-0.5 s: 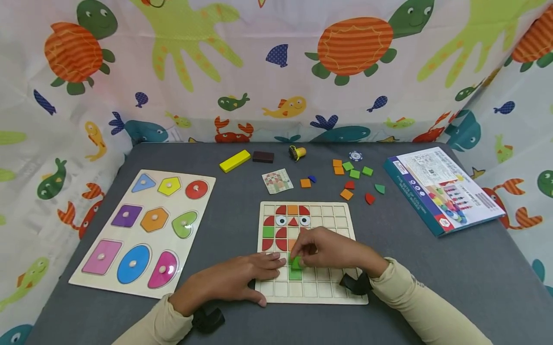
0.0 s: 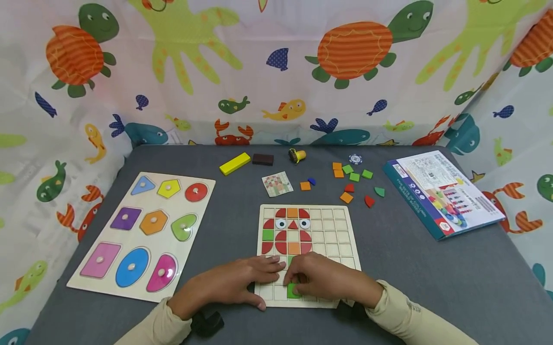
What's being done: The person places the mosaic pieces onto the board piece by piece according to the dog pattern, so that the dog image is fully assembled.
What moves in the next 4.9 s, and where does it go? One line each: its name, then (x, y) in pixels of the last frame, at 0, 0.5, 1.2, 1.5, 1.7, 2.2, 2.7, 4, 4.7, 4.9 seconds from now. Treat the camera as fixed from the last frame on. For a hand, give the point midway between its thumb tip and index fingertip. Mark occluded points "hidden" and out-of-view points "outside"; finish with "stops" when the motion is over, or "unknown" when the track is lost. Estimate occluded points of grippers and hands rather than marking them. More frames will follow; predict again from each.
orange square tile: (347, 197) (347, 197) (347, 197) (347, 197) (346, 197) (344, 197) (343, 196) (308, 262) stops
right hand: (292, 287) (292, 286) (293, 281) (316, 229) (335, 205) (343, 194) (343, 193) (310, 227) (338, 173) (337, 174)

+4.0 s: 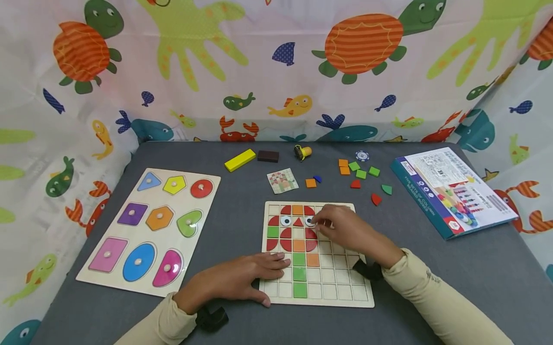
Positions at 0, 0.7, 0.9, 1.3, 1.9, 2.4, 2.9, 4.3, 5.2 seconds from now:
orange square tile: (345, 171) (343, 170) (343, 172) (339, 176) (327, 204) (316, 257) (313, 275) stops
right hand: (315, 226) (344, 170) (343, 171) (341, 173) (329, 201) (318, 253) (309, 269) (373, 180) (358, 180)

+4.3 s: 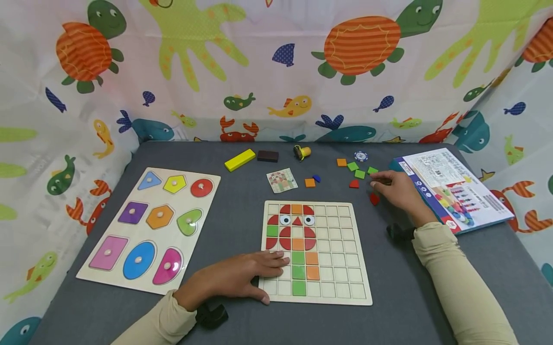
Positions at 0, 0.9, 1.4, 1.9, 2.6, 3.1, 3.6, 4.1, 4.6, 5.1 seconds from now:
red quarter-circle tile: (353, 184) (353, 184) (353, 190) (330, 207) (321, 221) stops
light green square tile: (359, 174) (359, 174) (359, 174) (359, 174) (359, 174) (359, 175) (359, 175) (333, 201) (323, 234) (322, 231)
right hand: (371, 180) (356, 180) (354, 189) (331, 207) (321, 214) (351, 169) (359, 175) (334, 198) (319, 229) (322, 215)

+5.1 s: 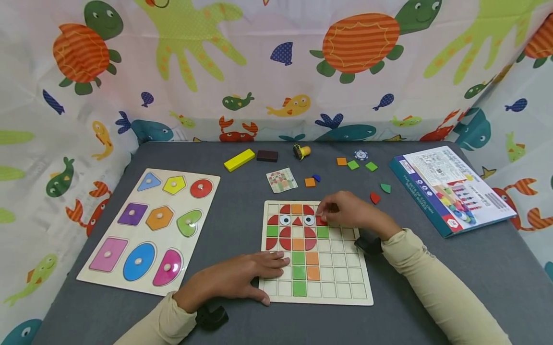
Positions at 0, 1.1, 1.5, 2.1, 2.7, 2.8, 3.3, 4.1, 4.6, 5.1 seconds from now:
red quarter-circle tile: (375, 197) (374, 197) (370, 197) (342, 221) (325, 244) stops
orange square tile: (310, 182) (310, 182) (310, 182) (310, 182) (310, 182) (310, 182) (310, 182) (309, 182) (316, 192) (328, 235)
right hand: (322, 215) (370, 189) (371, 198) (341, 219) (324, 241) (322, 240) (323, 235) (310, 182) (317, 189) (327, 231)

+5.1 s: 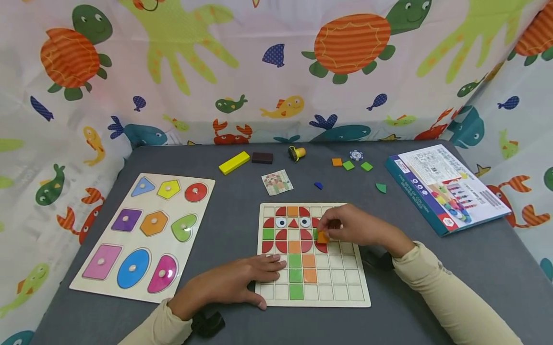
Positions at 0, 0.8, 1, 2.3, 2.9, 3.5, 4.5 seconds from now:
orange square tile: (323, 237) (321, 260) stops
orange square tile: (337, 162) (337, 162) (337, 162) hidden (322, 270) (321, 275) (324, 275)
right hand: (323, 233) (324, 196) (333, 172) (340, 191) (320, 264) (318, 275) (371, 190)

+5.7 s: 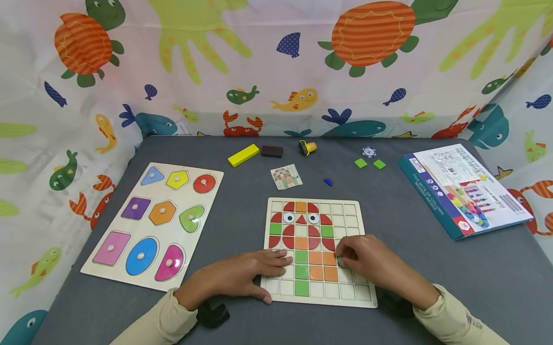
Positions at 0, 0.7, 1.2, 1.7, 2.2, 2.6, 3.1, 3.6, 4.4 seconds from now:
light green square tile: (360, 163) (359, 163) (356, 167) (350, 237) (346, 275) (346, 275) (346, 275) (346, 275) hidden
light green square tile: (379, 164) (379, 164) (379, 164) (379, 164) (379, 164) (379, 164) (380, 165) (371, 195) (347, 292)
right hand: (339, 256) (356, 166) (356, 164) (349, 231) (345, 268) (354, 206) (373, 166) (370, 190) (342, 285)

